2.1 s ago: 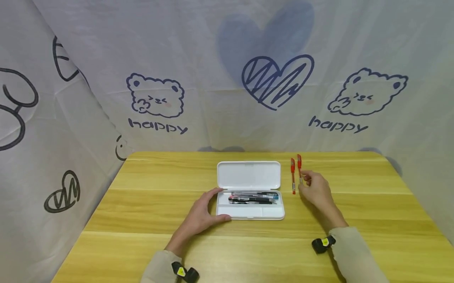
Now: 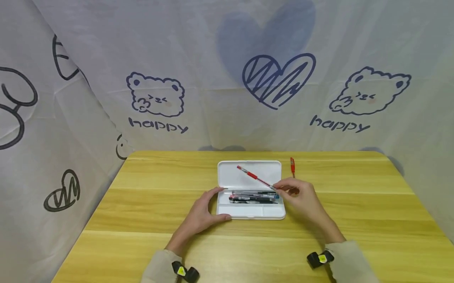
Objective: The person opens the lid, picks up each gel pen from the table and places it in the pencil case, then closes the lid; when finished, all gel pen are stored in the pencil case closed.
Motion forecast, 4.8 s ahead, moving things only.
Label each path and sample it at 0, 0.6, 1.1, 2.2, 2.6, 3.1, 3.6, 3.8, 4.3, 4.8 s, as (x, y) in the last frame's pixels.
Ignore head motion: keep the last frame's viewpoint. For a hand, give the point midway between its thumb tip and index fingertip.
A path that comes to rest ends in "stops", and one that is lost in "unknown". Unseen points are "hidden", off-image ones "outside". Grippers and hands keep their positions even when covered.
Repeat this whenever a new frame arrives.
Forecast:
red gel pen: (258, 178) (247, 199) (248, 201) stops
red gel pen: (294, 174) (294, 174) (294, 174) (294, 174) (294, 175) (293, 176) (288, 163) (279, 163) (257, 179) (252, 193)
right hand: (272, 186) (261, 199) (261, 200) (286, 176) (291, 180) (298, 184) (294, 174) (288, 174) (272, 183) (267, 190)

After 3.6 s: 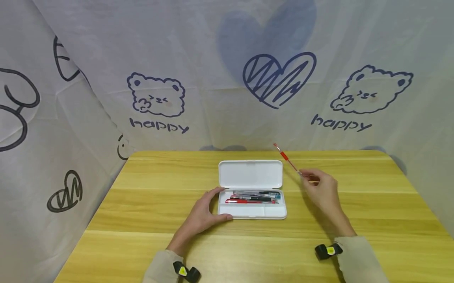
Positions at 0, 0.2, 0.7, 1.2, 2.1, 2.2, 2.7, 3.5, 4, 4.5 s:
red gel pen: (289, 162) (279, 163) (258, 179) (253, 192) (254, 191) (255, 191) (255, 191) (255, 191) hidden hidden
white pencil case with hinged lid: (252, 190) (252, 190) (252, 190) (252, 190) (252, 190) (252, 190) (252, 190) (252, 196) (252, 201) (251, 202)
right hand: (295, 173) (289, 173) (273, 183) (268, 190) (268, 187) (269, 186) (279, 181) (278, 192) (279, 191) (276, 197)

